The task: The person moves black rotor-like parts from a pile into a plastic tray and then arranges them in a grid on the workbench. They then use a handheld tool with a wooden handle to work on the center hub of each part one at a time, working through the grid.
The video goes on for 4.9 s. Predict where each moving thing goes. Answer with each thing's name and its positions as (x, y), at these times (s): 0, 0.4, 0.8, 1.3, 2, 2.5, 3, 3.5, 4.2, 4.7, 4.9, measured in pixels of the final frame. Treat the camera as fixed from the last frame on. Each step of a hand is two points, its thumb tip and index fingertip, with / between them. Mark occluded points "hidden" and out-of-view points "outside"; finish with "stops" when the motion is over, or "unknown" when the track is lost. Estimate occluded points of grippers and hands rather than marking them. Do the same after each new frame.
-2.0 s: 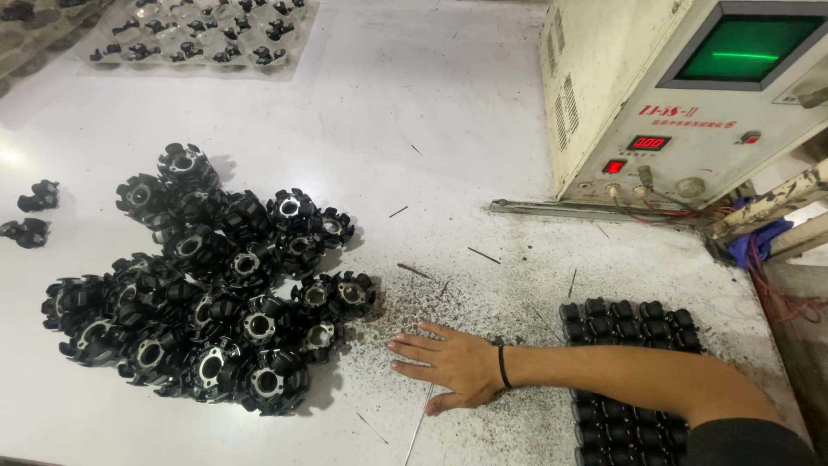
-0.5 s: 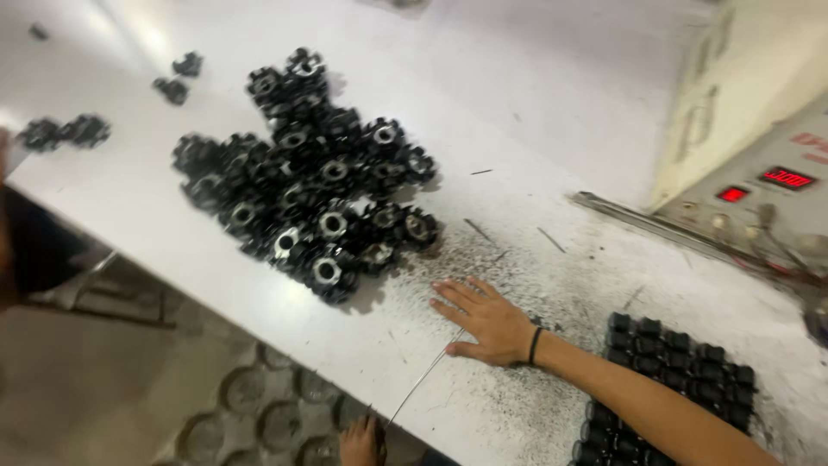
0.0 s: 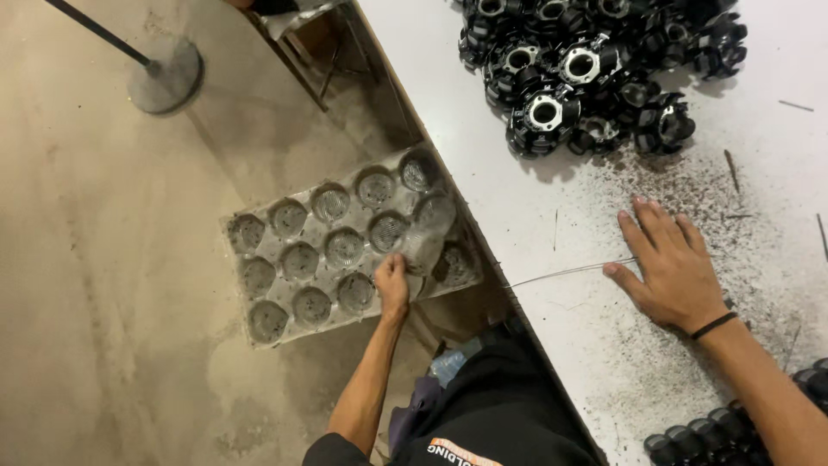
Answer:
clear plastic tray: (420, 233) (232, 178) (723, 235) (683, 244) (727, 264) (755, 281) stops
bunch of small black bobbins: hidden hidden hidden hidden (780, 406) (800, 330) (807, 323) stops
left hand: (400, 242)/(408, 257) (185, 217)/(195, 222) (535, 383)/(559, 357) (782, 268)/(825, 236) (729, 236)/(781, 204) (734, 237)/(789, 202) (741, 237)/(812, 199) (742, 240)/(792, 205) (730, 243)/(782, 206) (734, 242)/(791, 202) (736, 237)/(794, 200)
right hand: (608, 267)/(624, 214) (797, 322)/(772, 297) (800, 384)/(757, 346) (761, 377)/(738, 347) (773, 400)/(727, 363) (750, 343)/(742, 307) (818, 187)/(822, 179) outside (812, 338)/(801, 307) (779, 446)/(734, 411) (740, 454)/(714, 424)

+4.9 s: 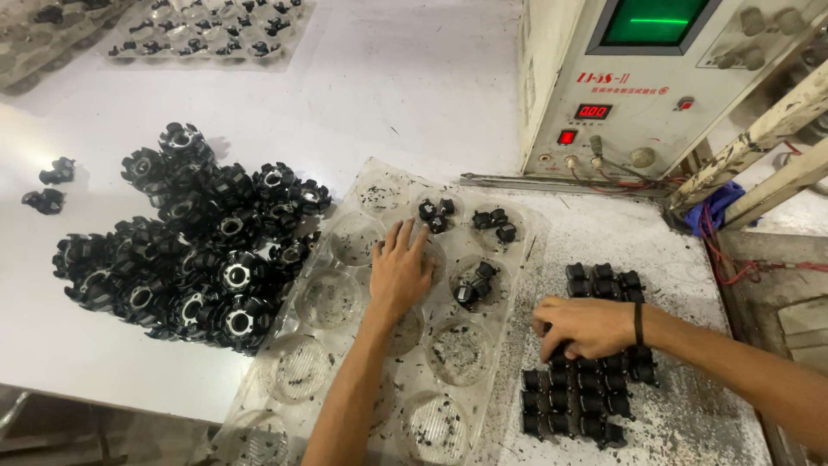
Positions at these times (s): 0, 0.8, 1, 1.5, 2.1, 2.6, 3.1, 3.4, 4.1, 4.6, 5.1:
bunch of small black bobbins: (552, 343) (415, 265) stops
bunch of small black bobbins: hidden hidden (540, 407) (524, 420) (470, 346) (453, 351) stops
bunch of small black bobbins: hidden hidden hidden hidden hidden (557, 402) (417, 319) (389, 324) stops
bunch of small black bobbins: hidden hidden hidden hidden hidden hidden hidden hidden (415, 200) (387, 193) (387, 193)
bunch of small black bobbins: hidden hidden hidden hidden hidden hidden hidden hidden hidden (586, 340) (437, 248)
left hand: (430, 262)/(424, 225) (404, 228)/(407, 216) (400, 227)/(405, 217) (409, 231)/(410, 222) (409, 228)/(410, 221) (413, 231)/(413, 223) (399, 229)/(407, 220) (400, 228)/(411, 223) (425, 243)/(417, 228) (430, 248)/(422, 233) (379, 223)/(368, 206)
right hand: (571, 360)/(546, 359) (554, 414)/(527, 381) (557, 433)/(514, 394) (533, 439)/(502, 414) (491, 371)/(470, 360) (577, 422)/(549, 403) (443, 334)/(419, 329) (548, 277)/(517, 293) (422, 210)/(402, 197) (599, 349)/(562, 356) (444, 264)/(424, 254)

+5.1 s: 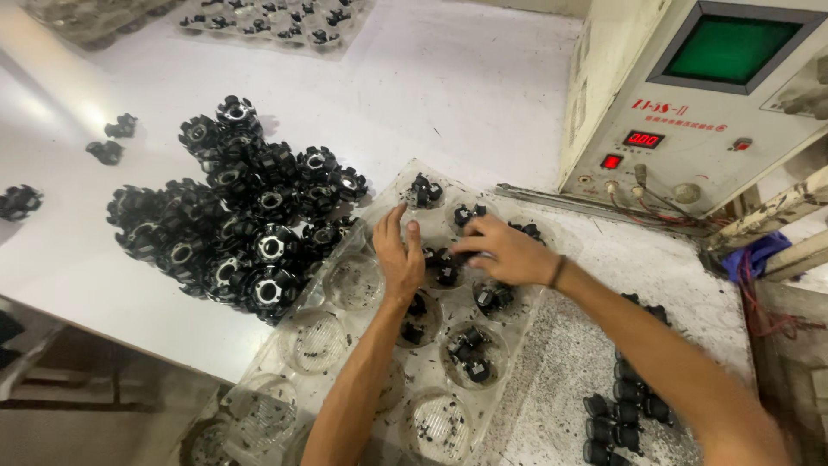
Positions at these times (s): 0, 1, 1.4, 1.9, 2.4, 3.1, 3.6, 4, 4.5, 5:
bunch of small black bobbins: (466, 252) (393, 234) stops
bunch of small black bobbins: hidden (537, 336) (359, 272) (364, 287) stops
bunch of small black bobbins: hidden hidden hidden (616, 329) (440, 407) (431, 427) stops
bunch of small black bobbins: hidden hidden hidden hidden hidden (580, 356) (360, 379) stops
bunch of small black bobbins: hidden hidden hidden hidden hidden hidden (646, 321) (673, 343) (326, 332) (315, 338)
bunch of small black bobbins: hidden hidden hidden hidden hidden (621, 438) (621, 438) (621, 438) (605, 444) (590, 449)
bunch of small black bobbins: hidden hidden hidden hidden hidden hidden (645, 391) (645, 391) (645, 391) (651, 414)
left hand: (414, 220)/(405, 201) (382, 285)/(365, 260) (358, 282)/(345, 255) (377, 299)/(361, 273) (376, 292)/(361, 270) (384, 289)/(368, 269) (381, 286)/(368, 268) (485, 340)/(482, 317) outside/(618, 432) outside/(584, 409)
right hand: (470, 269)/(452, 256) (531, 361)/(532, 347) (393, 286)/(377, 277) (633, 345)/(602, 335) (462, 430)/(449, 432) (586, 376)/(562, 353) (532, 325)/(503, 330) (673, 354)/(653, 334) (359, 345)/(328, 344) (642, 411)/(608, 376)

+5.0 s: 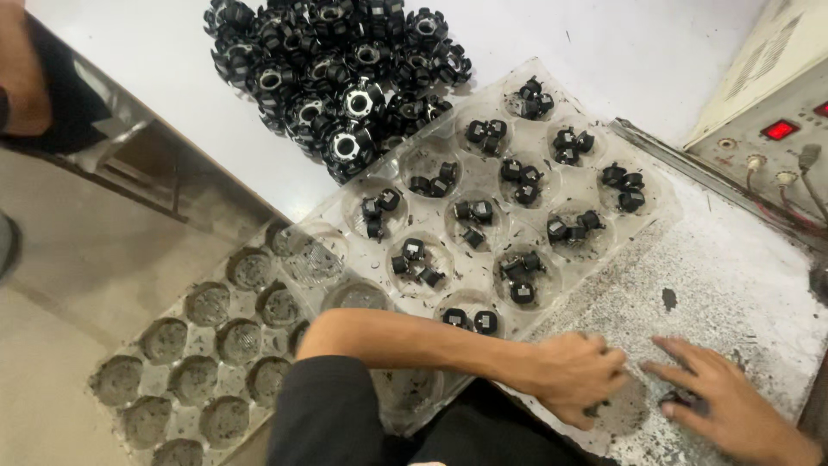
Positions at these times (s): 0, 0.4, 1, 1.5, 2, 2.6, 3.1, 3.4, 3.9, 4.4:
clear plastic tray: (470, 224) (470, 224) (468, 225) (473, 227) (526, 198) (557, 173) (635, 9) outside outside outside
black rotor core: hidden hidden hidden hidden hidden hidden hidden hidden (428, 36) (556, 118)
bunch of small black bobbins: (596, 404) (382, 311) (363, 310) (363, 310) (363, 310) (363, 310) (363, 310) (363, 310) (363, 310) hidden
bunch of small black bobbins: (686, 399) (687, 376) (371, 391) outside outside outside outside outside outside hidden
left hand: (583, 423)/(607, 371) (412, 321)/(389, 285) (340, 316)/(334, 286) (339, 320)/(335, 282) (432, 307)/(424, 263) (477, 286)/(492, 277) (609, 74)/(602, 83) (620, 64)/(567, 25) (477, 65)/(443, 19) (568, 197)/(562, 129)
right hand: (660, 393)/(640, 352) (658, 379)/(661, 356) (417, 408)/(393, 382) (620, 197)/(649, 204) (679, 130)/(701, 120) (661, 164)/(671, 143) (704, 113)/(708, 99) (610, 220)/(624, 197) (607, 223)/(619, 203) (770, 338)/(785, 314)

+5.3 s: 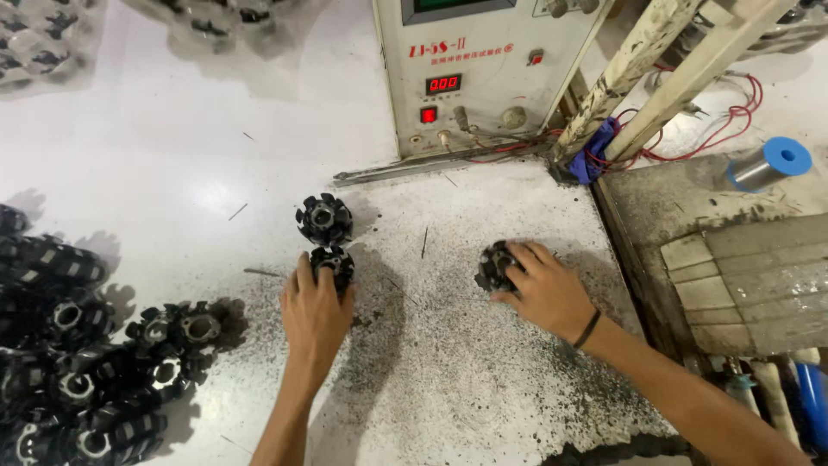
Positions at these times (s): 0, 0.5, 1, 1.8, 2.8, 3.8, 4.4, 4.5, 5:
black rotor core: (502, 265) (514, 208) (530, 180) (530, 169) stops
black rotor core: (502, 276) (546, 279) (546, 235) (544, 221) (548, 213) stops
black rotor core: (323, 217) (323, 217) (323, 217) (487, 266) (559, 266) (571, 262) stops
black rotor core: hidden hidden hidden (361, 223) (398, 242) (577, 317) (577, 317) (576, 321) (590, 326)
black rotor core: (330, 268) (330, 280) (330, 280) (330, 280) (330, 280) (324, 274) (603, 413) (606, 410) (608, 367)
left hand: (361, 284)/(329, 268) (516, 273)/(517, 243) (539, 201)/(535, 177) (473, 292)/(474, 269) (417, 264)/(400, 246) (392, 272)/(364, 243) (576, 397)/(580, 359) (571, 358)/(571, 328) (459, 320)/(453, 270)
right hand: (493, 298)/(514, 270) (541, 294)/(543, 266) (523, 262)/(545, 247) (536, 250)/(545, 231) (552, 297)/(560, 274) (568, 359)/(588, 324) (581, 427)/(591, 394) (573, 429)/(594, 405) (605, 380)/(624, 369)

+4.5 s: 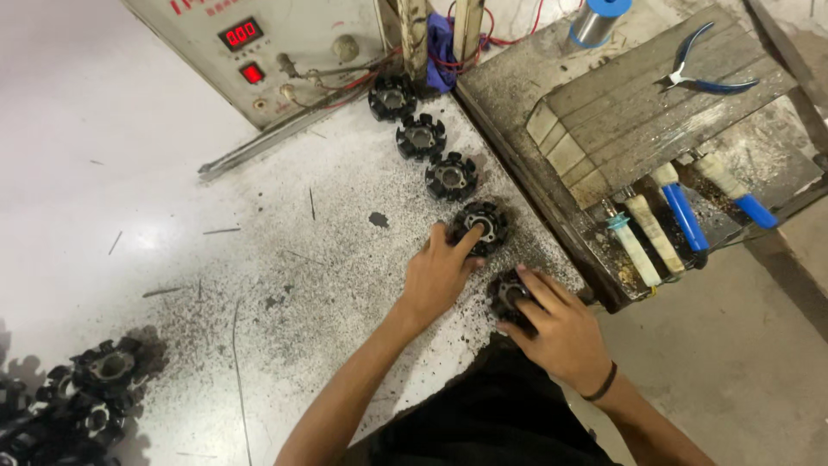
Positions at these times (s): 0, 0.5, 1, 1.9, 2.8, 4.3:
black rotor core: (515, 296) (528, 259) (525, 265) (516, 278) stops
black rotor core: (113, 365) (113, 365) (177, 305) (345, 121) stops
black rotor core: hidden hidden (189, 310) (390, 234) (370, 168) (374, 160)
black rotor core: (97, 421) (97, 421) (97, 421) (97, 421) (97, 421) (397, 203)
left hand: (486, 264)/(478, 236) (373, 268)/(345, 222) (226, 304)/(188, 283) (384, 256)/(380, 228) (290, 209)/(260, 174) (393, 180)/(381, 159)
right hand: (503, 325)/(516, 297) (533, 272)/(547, 256) (357, 275)/(348, 255) (396, 211)/(381, 191) (395, 206)/(399, 170) (396, 236)/(419, 209)

